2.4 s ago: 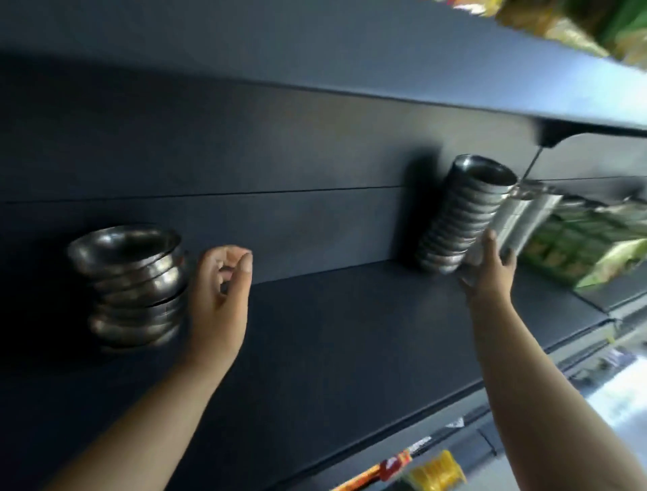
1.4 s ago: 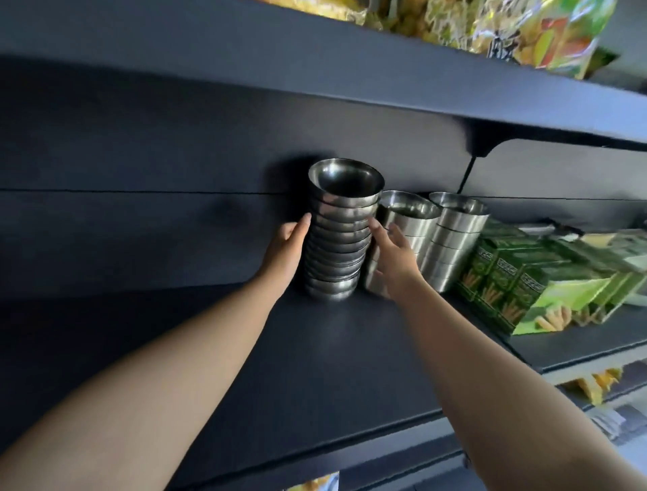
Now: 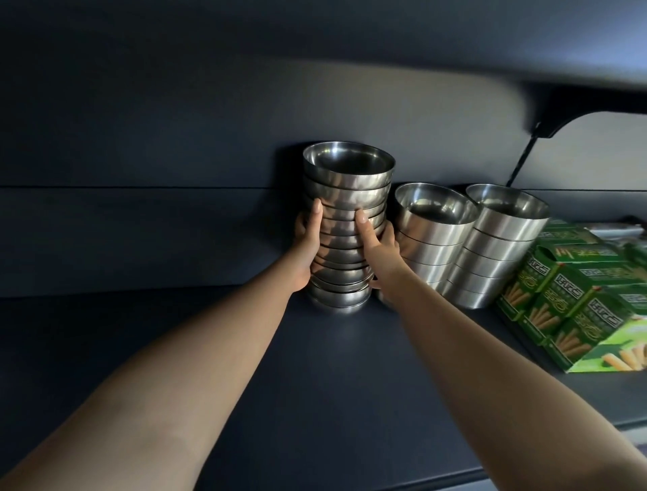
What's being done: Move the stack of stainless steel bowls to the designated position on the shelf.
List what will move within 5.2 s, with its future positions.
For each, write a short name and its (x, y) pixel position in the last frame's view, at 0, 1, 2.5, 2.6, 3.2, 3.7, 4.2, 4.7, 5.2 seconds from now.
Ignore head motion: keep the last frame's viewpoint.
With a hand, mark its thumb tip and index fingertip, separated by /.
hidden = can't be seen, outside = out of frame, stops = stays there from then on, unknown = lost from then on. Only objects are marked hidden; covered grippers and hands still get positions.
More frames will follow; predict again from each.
tall stack of steel bowls: (344, 228) (344, 225) (333, 274) stops
left hand: (327, 196)/(332, 215) (310, 235)/(335, 258) (294, 262)/(299, 267) (290, 269)/(288, 268) (227, 359)/(217, 368) outside outside outside outside
right hand: (358, 212)/(385, 217) (365, 239)/(372, 252) (371, 273)/(372, 275) (371, 280)/(372, 281) (279, 340)/(284, 335) outside outside outside outside

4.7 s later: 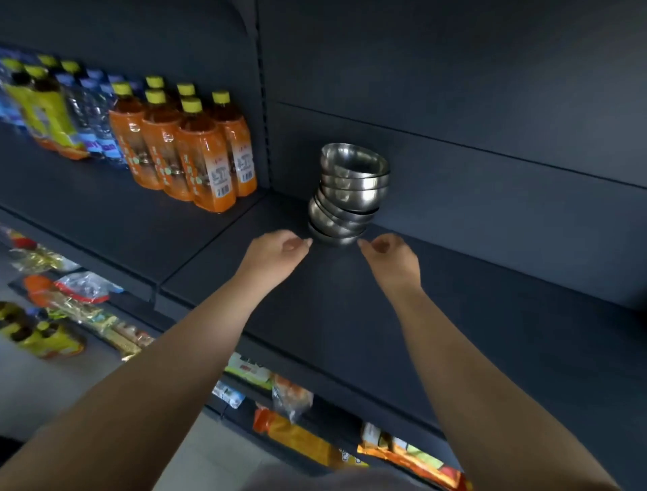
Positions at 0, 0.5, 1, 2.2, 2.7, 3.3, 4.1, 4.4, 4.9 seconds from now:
left hand: (311, 237)/(306, 249) (320, 182)/(316, 190) (312, 174)/(324, 182) (297, 154)/(327, 166) (318, 148)/(326, 164) (313, 143)/(335, 162) (321, 137)/(340, 159) (318, 138)/(340, 159) (327, 138)/(333, 163)
right hand: (359, 237)/(368, 245) (356, 193)/(362, 215) (353, 170)/(361, 195) (352, 161)/(368, 178) (357, 174)/(354, 195) (346, 168)/(346, 185) (353, 175)/(341, 192) (358, 175)/(347, 195) (360, 186)/(375, 196)

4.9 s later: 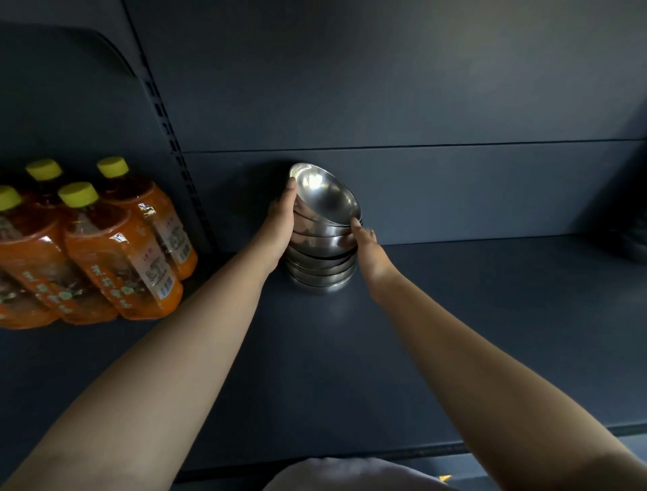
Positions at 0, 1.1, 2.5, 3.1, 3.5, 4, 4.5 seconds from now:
left hand: (295, 179)/(314, 206) (271, 201)/(303, 208) (273, 184)/(297, 196) (275, 192)/(289, 211) (276, 205)/(300, 212) (267, 198)/(286, 200) (276, 182)/(303, 192)
right hand: (351, 220)/(359, 223) (354, 197)/(348, 214) (358, 172)/(348, 185) (358, 196)/(348, 207) (356, 215)/(360, 208) (333, 214)/(362, 195) (316, 215)/(346, 197)

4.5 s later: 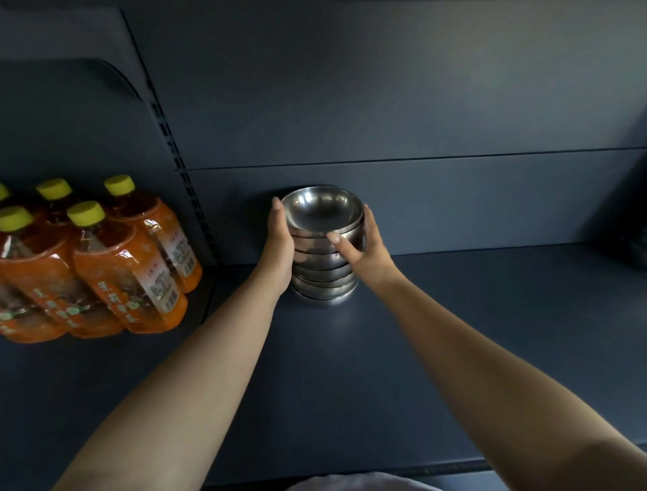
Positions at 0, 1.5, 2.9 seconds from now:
short stack of steel bowls: (323, 244) outside (641, 248)
left hand: (277, 197)/(305, 206) outside (627, 229)/(636, 240)
right hand: (317, 230)/(347, 210) outside outside/(635, 251)

